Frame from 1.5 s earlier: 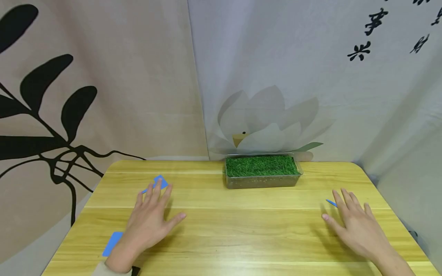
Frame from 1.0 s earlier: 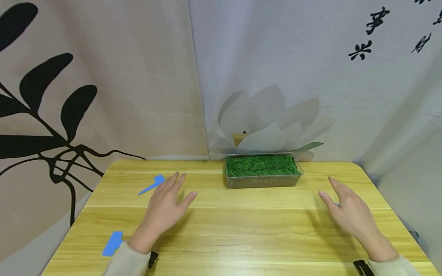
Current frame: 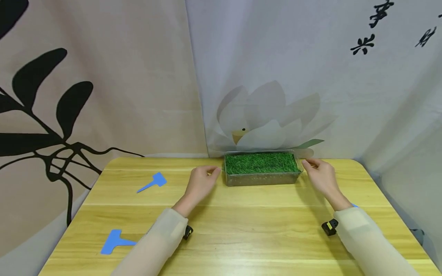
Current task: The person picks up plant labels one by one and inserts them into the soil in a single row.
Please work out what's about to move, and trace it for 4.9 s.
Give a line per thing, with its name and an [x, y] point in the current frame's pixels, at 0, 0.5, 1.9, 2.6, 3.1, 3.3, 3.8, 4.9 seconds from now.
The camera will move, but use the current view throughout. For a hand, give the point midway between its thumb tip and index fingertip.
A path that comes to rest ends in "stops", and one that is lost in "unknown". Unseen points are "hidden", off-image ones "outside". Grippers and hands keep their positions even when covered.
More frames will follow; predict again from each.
clear tray of green artificial grass: [262, 167] [262, 167] [261, 172] [258, 176] [256, 180] [256, 182] [255, 186] [250, 198]
left hand: [217, 168] [223, 165] [222, 172] [218, 178] [215, 182] [214, 184] [211, 189] [203, 203]
right hand: [301, 160] [297, 162] [295, 168] [294, 173] [293, 178] [292, 180] [291, 185] [289, 198]

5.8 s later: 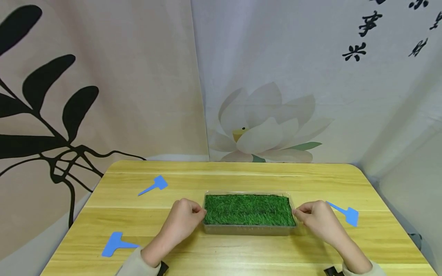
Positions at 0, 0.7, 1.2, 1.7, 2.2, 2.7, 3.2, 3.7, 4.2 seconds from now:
clear tray of green artificial grass: [249, 213] [249, 223] [249, 231] [250, 238] stops
left hand: [198, 217] [196, 228] [196, 239] [194, 245] [194, 247] [195, 242] stops
right hand: [290, 215] [294, 228] [295, 237] [298, 245] [298, 244] [298, 243] [316, 214] [337, 194] [353, 189]

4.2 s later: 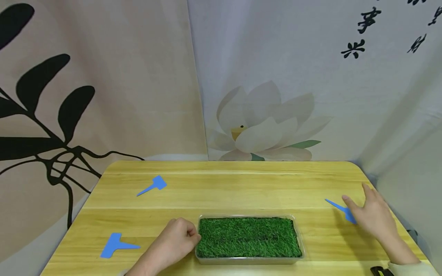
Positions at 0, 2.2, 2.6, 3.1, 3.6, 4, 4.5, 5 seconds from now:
blue T-shaped plant label: [347, 212] hidden [346, 204] [344, 198] [349, 190] [350, 189] [349, 191] [344, 194]

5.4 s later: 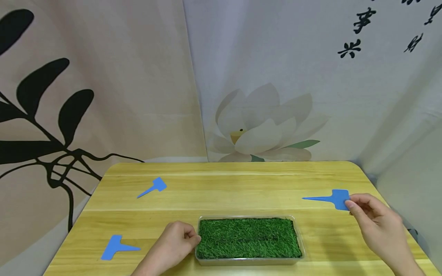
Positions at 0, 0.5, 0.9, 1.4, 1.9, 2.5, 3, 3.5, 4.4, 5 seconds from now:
blue T-shaped plant label: [334, 199] [319, 210] [312, 215] [304, 222] [296, 227] [293, 230] [295, 229] [292, 229] [286, 231] [283, 232]
right hand: [344, 201] [328, 213] [320, 217] [312, 222] [302, 227] [298, 227] [299, 227] [296, 229] [286, 229] [282, 230]

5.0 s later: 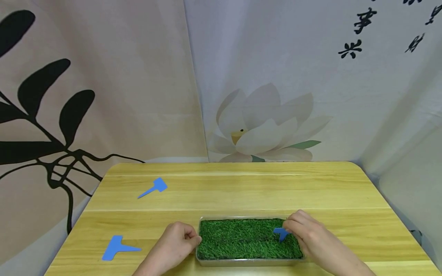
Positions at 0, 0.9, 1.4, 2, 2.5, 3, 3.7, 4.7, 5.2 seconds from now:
left hand: [196, 244] [196, 244] [197, 245] [197, 245] [197, 245] [197, 245] [196, 245] [160, 220] [134, 229]
right hand: [283, 231] [283, 231] [285, 225] [301, 226] [298, 234] [296, 236] stops

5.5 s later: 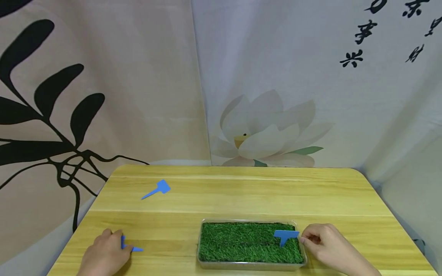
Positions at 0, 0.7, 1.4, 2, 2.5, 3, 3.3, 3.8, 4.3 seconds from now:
blue T-shaped plant label: [122, 246] [121, 242] [121, 242] [122, 240] [121, 240] [121, 239] [122, 240] [121, 241] [126, 234]
left hand: [125, 244] [124, 238] [118, 242] [122, 242] [123, 242] [122, 242] [119, 241] [113, 238] [118, 229]

